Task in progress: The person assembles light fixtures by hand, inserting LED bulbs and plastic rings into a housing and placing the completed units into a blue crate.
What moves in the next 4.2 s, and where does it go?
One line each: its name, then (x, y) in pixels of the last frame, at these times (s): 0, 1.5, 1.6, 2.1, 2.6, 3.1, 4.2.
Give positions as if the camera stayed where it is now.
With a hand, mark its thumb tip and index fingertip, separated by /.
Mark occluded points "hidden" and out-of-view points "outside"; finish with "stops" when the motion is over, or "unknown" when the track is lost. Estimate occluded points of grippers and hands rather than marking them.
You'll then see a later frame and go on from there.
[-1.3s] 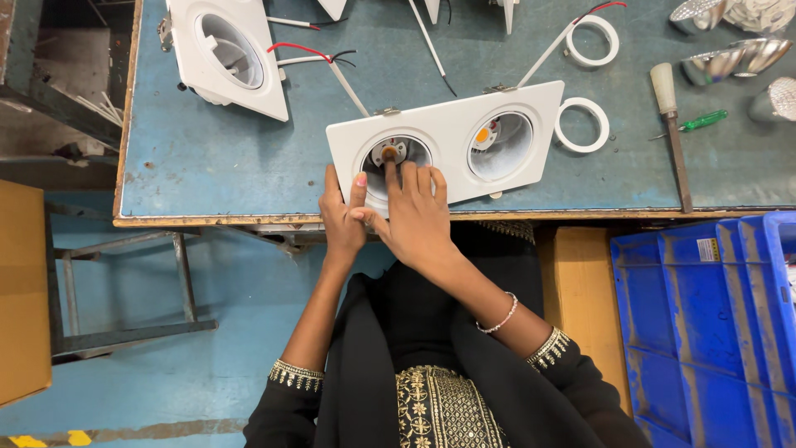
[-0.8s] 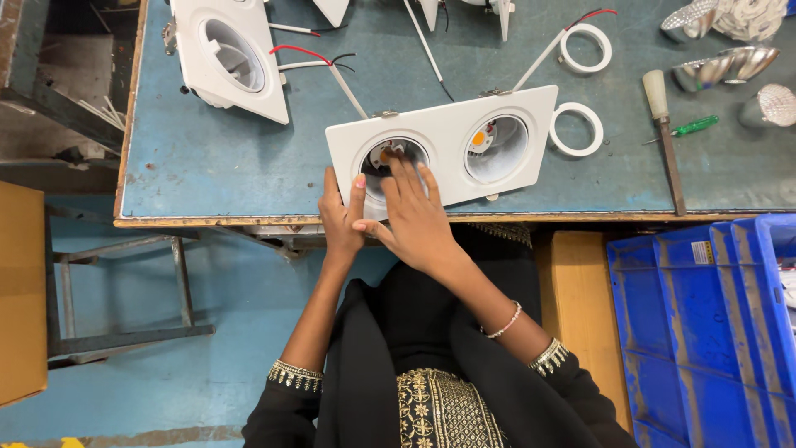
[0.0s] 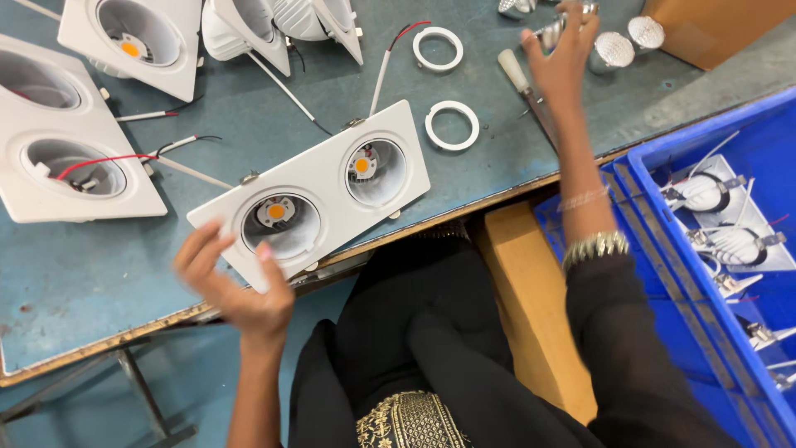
faceted silver reflector cup: (551, 35) (348, 193) (346, 193) (351, 192) (360, 193) (356, 195) (356, 185)
left hand: (268, 242)/(235, 232) (345, 134)/(312, 160) stops
right hand: (523, 40)/(554, 10) (370, 224)/(342, 170) (372, 224)/(346, 179) (369, 216)/(361, 181) (377, 222)/(349, 161) (388, 218)/(334, 181) (378, 219)/(337, 172)

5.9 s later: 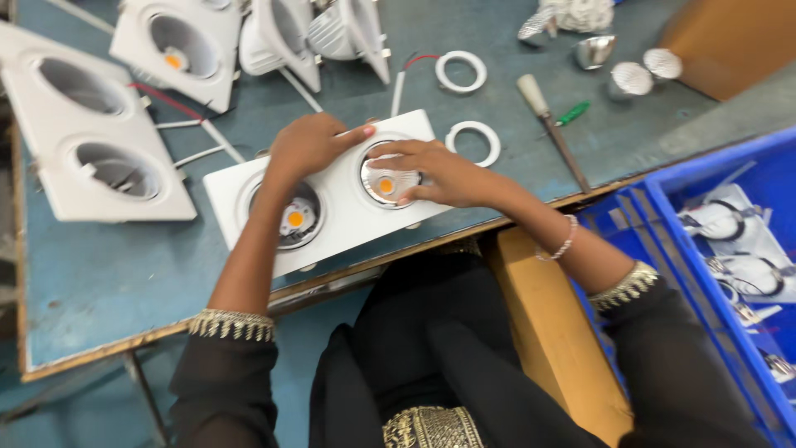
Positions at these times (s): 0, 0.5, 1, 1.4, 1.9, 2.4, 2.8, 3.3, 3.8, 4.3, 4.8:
white double downlight housing: (336, 197) (329, 202) (322, 196) (336, 191) (343, 177) (340, 182) (324, 168) (328, 186) (337, 190) stops
faceted silver reflector cup: (391, 175) (382, 176) (382, 176) (376, 149) (395, 178) (393, 184) (376, 176) (347, 245) (353, 237) (346, 248) (341, 248)
white plastic ring: (460, 72) (460, 72) (460, 72) (464, 76) (466, 166) (456, 162) (466, 181) (458, 224) (450, 181) (438, 201) (438, 201)
left hand: (373, 130)/(341, 153) (370, 134)/(341, 154) (360, 124)/(328, 159) (334, 109)/(314, 147) (380, 118)/(349, 126) (348, 257)/(361, 242) (312, 197)/(321, 180) (294, 180)/(308, 177) (305, 175)/(319, 177) stops
right hand: (402, 207)/(367, 167) (510, 92)/(504, 92) (442, 81)/(477, 20) (447, 95)/(468, 57) (486, 146)/(444, 142) (461, 139)/(439, 142) (475, 163)/(460, 155) (462, 272)/(437, 185) (429, 215)/(454, 152) (369, 272)/(342, 231) (364, 277)/(319, 231)

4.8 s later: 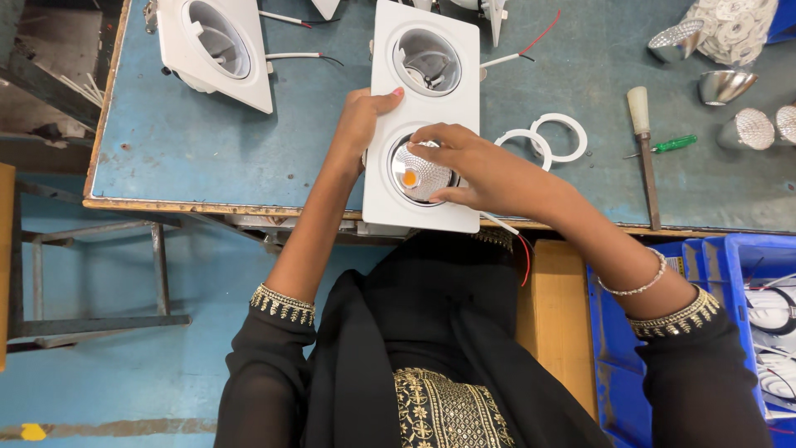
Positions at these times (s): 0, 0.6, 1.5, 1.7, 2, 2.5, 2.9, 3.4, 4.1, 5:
faceted silver reflector cup: (422, 171) (418, 169) (424, 168) (428, 170) (429, 174) (430, 174) (432, 168) (434, 172) (405, 164) (391, 161)
faceted silver reflector cup: (748, 131) (748, 131) (748, 131) (748, 131) (748, 131) (748, 131) (748, 131) (748, 131) (748, 131) (745, 98)
white plastic ring: (522, 154) (522, 154) (522, 154) (518, 157) (541, 141) (438, 172) (571, 122) (567, 155) (605, 153) (615, 155)
left hand: (399, 91)/(408, 98) (397, 91)/(406, 100) (402, 92)/(410, 96) (407, 92)/(415, 95) (411, 96)/(418, 99) (409, 96)/(418, 98) (415, 88)/(424, 91) (416, 92)/(422, 95) (410, 84)/(406, 90) (437, 103)/(422, 104)
right hand: (435, 205)/(406, 147) (435, 197)/(409, 138) (492, 160)/(527, 111) (492, 184)/(532, 131) (511, 169)/(550, 115) (429, 209)/(437, 125) (527, 158)/(562, 101) (517, 172)/(557, 133) (536, 147)/(587, 134) (717, 96)/(739, 105)

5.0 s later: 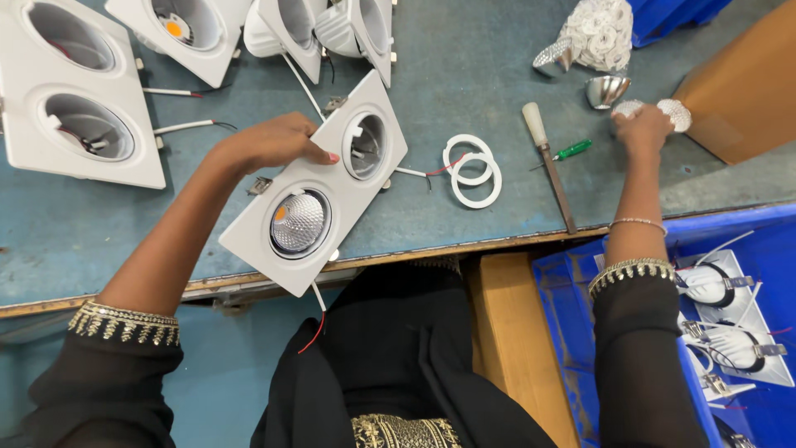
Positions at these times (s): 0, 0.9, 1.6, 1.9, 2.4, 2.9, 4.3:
white double downlight housing: (326, 183) (280, 183) (272, 177) (272, 178) (269, 176) (264, 177) (271, 175)
faceted silver reflector cup: (298, 223) (227, 202) (218, 193) stops
faceted silver reflector cup: (629, 117) (353, 166) (317, 171) (310, 174) (298, 177) (292, 169) (302, 162)
left hand: (334, 160)/(324, 161) (304, 147)/(319, 108) (297, 136)/(316, 113) (299, 138)/(317, 113) (298, 136)/(317, 116) (306, 129)/(312, 122) (312, 126)/(310, 105)
right hand: (609, 116)/(629, 122) (353, 190)/(373, 120) (321, 190)/(341, 129) (322, 193)/(327, 129) (341, 187)/(308, 153) (324, 189)/(306, 136) (317, 182)/(336, 122)

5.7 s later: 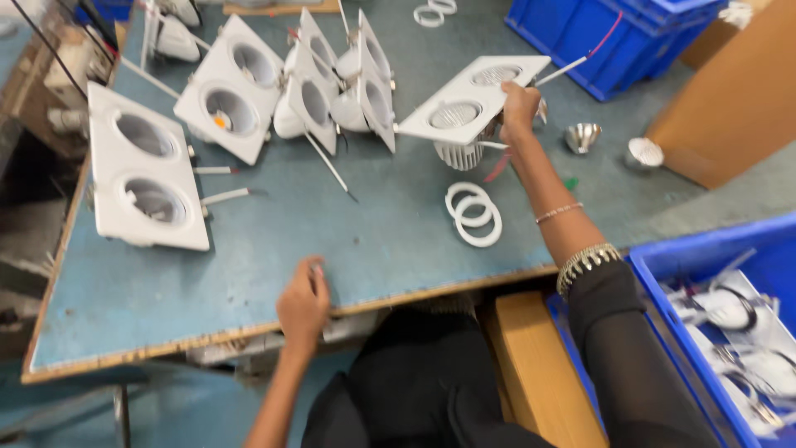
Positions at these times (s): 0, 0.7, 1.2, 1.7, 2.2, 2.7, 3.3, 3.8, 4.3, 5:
white double downlight housing: (475, 100) (464, 24) (451, 64) hidden hidden hidden hidden hidden hidden hidden
white double downlight housing: (369, 85) (369, 85) (379, 110) (374, 266) (379, 264) (377, 280) (382, 279) (380, 274) (386, 274) (380, 264)
left hand: (319, 266)/(317, 256) (316, 292)/(320, 284) (328, 284)/(331, 280) (329, 299)/(307, 284) (328, 301)/(315, 278) (319, 307)/(312, 285) (322, 309)/(319, 288) (320, 305)/(318, 289) (323, 304)/(321, 284) (325, 299)/(318, 279)
right hand: (505, 84)/(503, 84) (468, 14)/(473, 17) (368, 153)/(376, 140) (426, 234)/(448, 212) (438, 263)/(443, 238) (439, 277)/(459, 251) (395, 293)/(423, 259) (434, 286)/(439, 282) (394, 294)/(416, 255) (349, 334)/(354, 299)

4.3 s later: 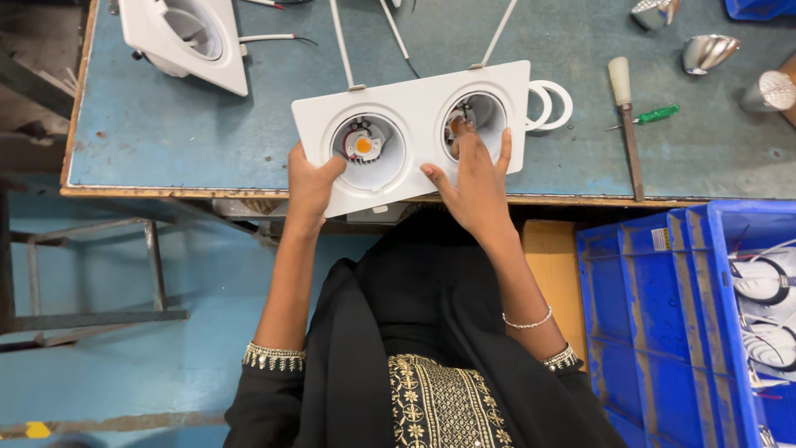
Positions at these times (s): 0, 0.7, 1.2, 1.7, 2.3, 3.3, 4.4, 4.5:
faceted silver reflector cup: (708, 53) (708, 53) (716, 47) (625, 85) (489, 142) (464, 124) (461, 138) (460, 138)
left hand: (341, 160)/(340, 137) (343, 154)/(337, 130) (345, 155)/(340, 131) (343, 156)/(340, 131) (337, 156)/(337, 133) (335, 154)/(334, 133) (381, 108)/(360, 53) (459, 87)/(434, 51)
right hand: (423, 164)/(458, 121) (369, 198)/(377, 160) (701, 16)/outside unknown

